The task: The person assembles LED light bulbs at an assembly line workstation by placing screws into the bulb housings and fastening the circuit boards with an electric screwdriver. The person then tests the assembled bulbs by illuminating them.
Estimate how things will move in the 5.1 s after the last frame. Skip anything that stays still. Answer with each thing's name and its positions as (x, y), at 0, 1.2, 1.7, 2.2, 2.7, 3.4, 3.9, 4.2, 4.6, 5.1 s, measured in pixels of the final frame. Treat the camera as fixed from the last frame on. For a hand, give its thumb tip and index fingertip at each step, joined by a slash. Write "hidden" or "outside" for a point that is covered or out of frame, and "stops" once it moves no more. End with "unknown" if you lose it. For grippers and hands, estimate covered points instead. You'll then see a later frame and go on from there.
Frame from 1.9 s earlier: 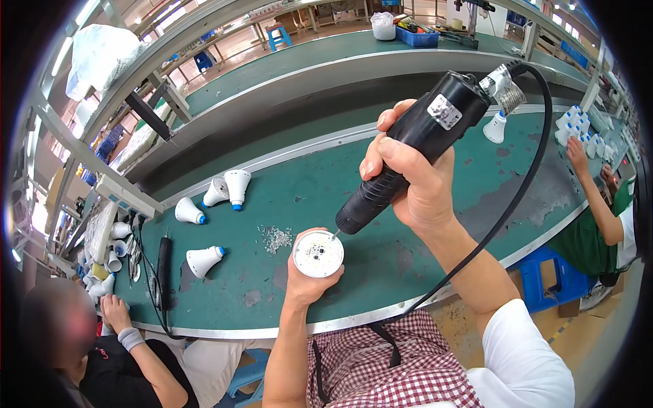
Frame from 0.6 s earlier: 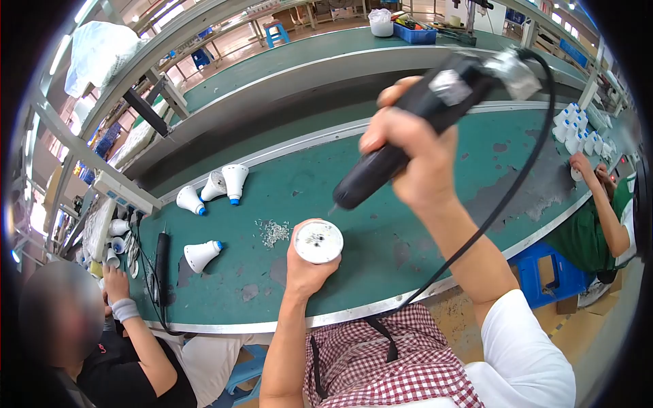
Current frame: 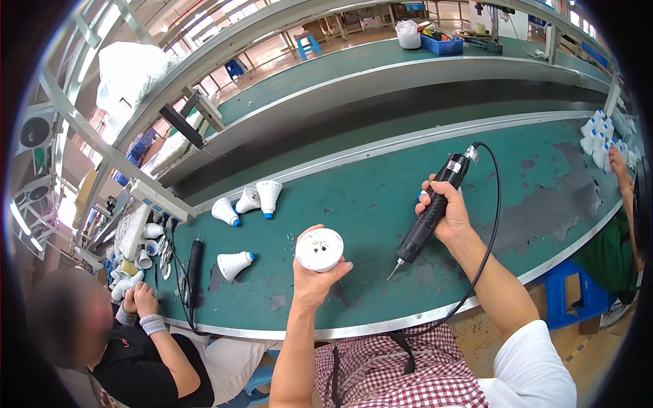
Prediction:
black electric screwdriver: (434, 209) (418, 227) (415, 228) (419, 228) (422, 227) (412, 227) (422, 218) (481, 187) (472, 190) (473, 192)
white LED bulb with blue base: (319, 250) (358, 239) (361, 243) (364, 245) (366, 246) (360, 248) (364, 246) (368, 252) stops
left hand: (352, 266)/(323, 227) (341, 234)/(352, 218) (342, 238)/(358, 220) (346, 241)/(362, 222) (352, 243)/(363, 224) (347, 242)/(358, 224) (389, 262)/(360, 225) (391, 268)/(369, 230) stops
right hand: (435, 181)/(435, 177) (410, 202)/(406, 203) (406, 212)/(401, 208) (413, 221)/(401, 211) (414, 227)/(401, 212) (397, 231)/(390, 215) (411, 215)/(401, 196) (486, 176)/(483, 135) (462, 187)/(467, 143) (451, 196)/(457, 153)

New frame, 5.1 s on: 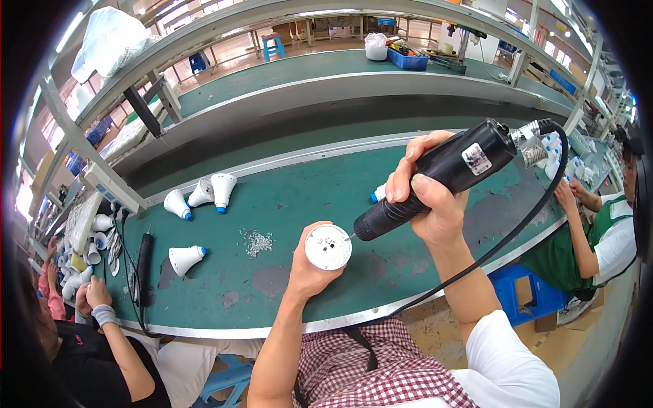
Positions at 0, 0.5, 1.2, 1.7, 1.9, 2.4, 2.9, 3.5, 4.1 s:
black electric screwdriver: (437, 178) (434, 176) (430, 172) (428, 197) (431, 198) (430, 203) (458, 193) (451, 196) (466, 194)
white LED bulb with blue base: (328, 247) (327, 247) (330, 243) (301, 232) (322, 222) (403, 166) (464, 155) (452, 143) (468, 131)
left hand: (346, 262)/(329, 226) (345, 262)/(329, 226) (343, 258)/(327, 225) (325, 244)/(311, 223) (333, 228)/(313, 206) (387, 186)/(370, 154) (438, 192)/(444, 168) (443, 179)/(441, 171) (431, 157)/(433, 150)

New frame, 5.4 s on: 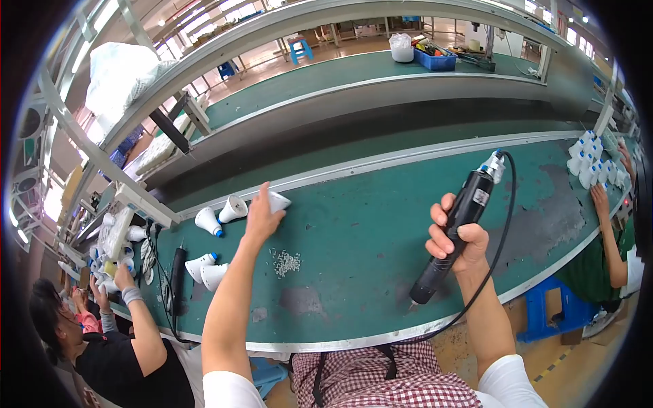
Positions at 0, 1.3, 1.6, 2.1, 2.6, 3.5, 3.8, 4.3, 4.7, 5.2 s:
black electric screwdriver: (453, 235) (407, 244) (420, 234) (426, 229) (443, 228) (442, 231) (441, 233) (472, 226) (455, 239) (439, 236)
white LED bulb with blue base: (276, 202) (324, 218) (324, 218) (324, 218) (324, 218) (324, 218) (324, 218) (331, 218) (355, 276) (350, 276)
small silver screw: hidden hidden (306, 261) (313, 268) (361, 277) (359, 271) (363, 267) (371, 257) (355, 274) (342, 272)
left hand: (282, 214)/(267, 184) (280, 262)/(279, 262) (301, 261)/(298, 259) (309, 266)/(309, 263) (350, 271)/(357, 269) (352, 268)/(359, 267) (347, 265)/(343, 252) (329, 234)/(324, 209) (369, 292)/(356, 258) (365, 291)/(352, 258)
right hand: (464, 232)/(448, 205) (414, 226)/(402, 209) (430, 222)/(423, 194) (439, 218)/(434, 189) (457, 219)/(458, 190) unknown

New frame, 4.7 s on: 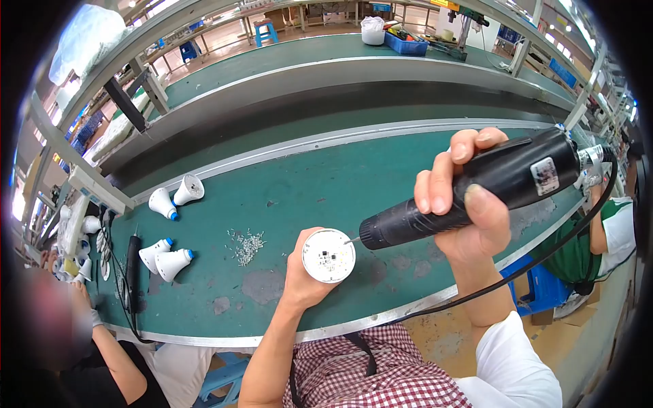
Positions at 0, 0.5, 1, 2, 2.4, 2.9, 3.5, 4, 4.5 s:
black electric screwdriver: (467, 192) (451, 188) (450, 192) (436, 175) (318, 172) (282, 174) (347, 169) (360, 170) (356, 176)
white LED bulb with blue base: (329, 255) (323, 255) (324, 254) (319, 246) (294, 282) (219, 263) (245, 232) (250, 227) (260, 227)
small silver screw: (346, 242) (328, 240) (334, 245) hidden hidden hidden hidden hidden hidden
left hand: (345, 272)/(329, 234) (340, 271)/(324, 234) (340, 271)/(324, 233) (336, 262)/(319, 232) (310, 300)/(287, 268) (248, 264)/(229, 255) (273, 233)/(260, 228) (287, 238)/(270, 225) (293, 243)/(280, 231)
right hand: (472, 196)/(482, 136) (440, 194)/(451, 143) (427, 202)/(441, 150) (416, 174)/(421, 126) (308, 154)/(317, 134) (264, 166)/(275, 147) (343, 146)/(350, 128) (359, 148)/(366, 132) (348, 160)/(354, 140)

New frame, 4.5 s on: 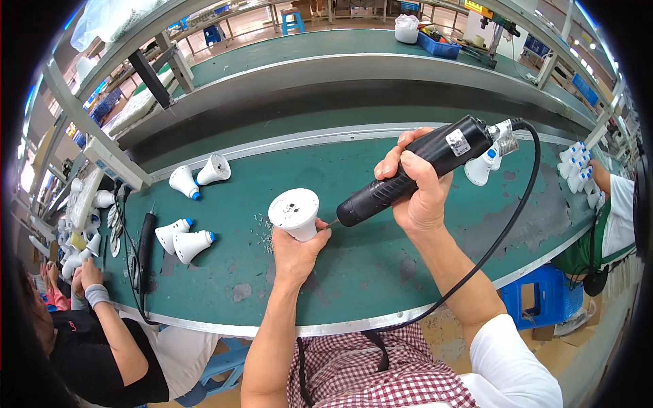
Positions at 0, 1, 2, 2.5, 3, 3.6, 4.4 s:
black electric screwdriver: (414, 171) (416, 175) (458, 156) (440, 153) (437, 154) (369, 123) (424, 132)
white LED bulb with blue base: (295, 214) (305, 216) (312, 223) (326, 236) (329, 238) (332, 238) (305, 229)
left hand: (328, 233)/(317, 220) (330, 232)/(319, 217) (332, 239)/(312, 207) (343, 248)/(327, 216) (344, 250)/(331, 219) (342, 260)/(340, 228) (333, 256)/(325, 227)
right hand: (410, 155)/(414, 136) (400, 168)/(407, 141) (457, 136)/(465, 111) (431, 139)/(439, 102) (416, 145)/(425, 109) (334, 131)/(333, 103) (419, 104)/(425, 83)

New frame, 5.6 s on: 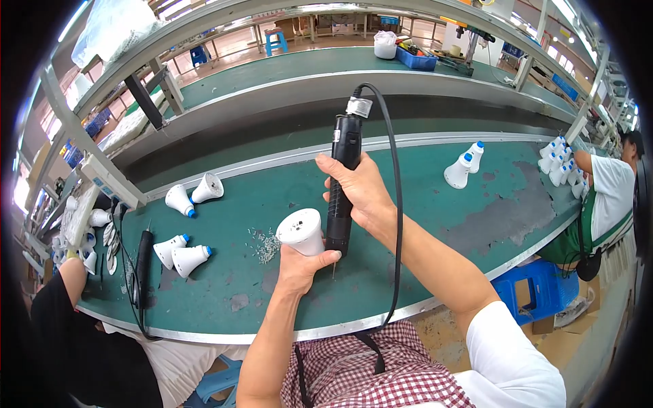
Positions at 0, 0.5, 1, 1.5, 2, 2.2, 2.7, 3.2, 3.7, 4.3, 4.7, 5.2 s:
black electric screwdriver: (343, 186) (331, 192) (326, 194) (324, 192) (342, 170) (366, 151) (348, 183) (364, 188) (363, 185) (384, 183) (385, 184) (417, 165)
white LED bulb with blue base: (302, 233) (304, 239) (303, 239) (303, 237) (287, 234) (239, 234) (267, 231) (273, 235) (271, 235) (272, 232) (271, 232) (297, 236)
left hand: (340, 254)/(322, 226) (341, 258)/(329, 226) (338, 255)/(325, 227) (342, 257)/(325, 225) (318, 246)/(298, 224) (265, 228)/(247, 223) (298, 238)/(277, 225) (301, 239)/(289, 233) (299, 243)/(286, 230) (301, 240)/(289, 231) (301, 240)/(284, 218) (320, 247)/(295, 222)
right hand: (317, 158)/(335, 159) (303, 173)/(320, 164) (307, 181)/(319, 167) (307, 183)/(321, 165) (324, 158)/(340, 142) (345, 140)/(357, 116) (326, 181)/(334, 157) (358, 170)/(366, 138) (362, 168)/(370, 137) (379, 170)/(387, 140) (379, 171)/(388, 141) (421, 142)/(429, 114)

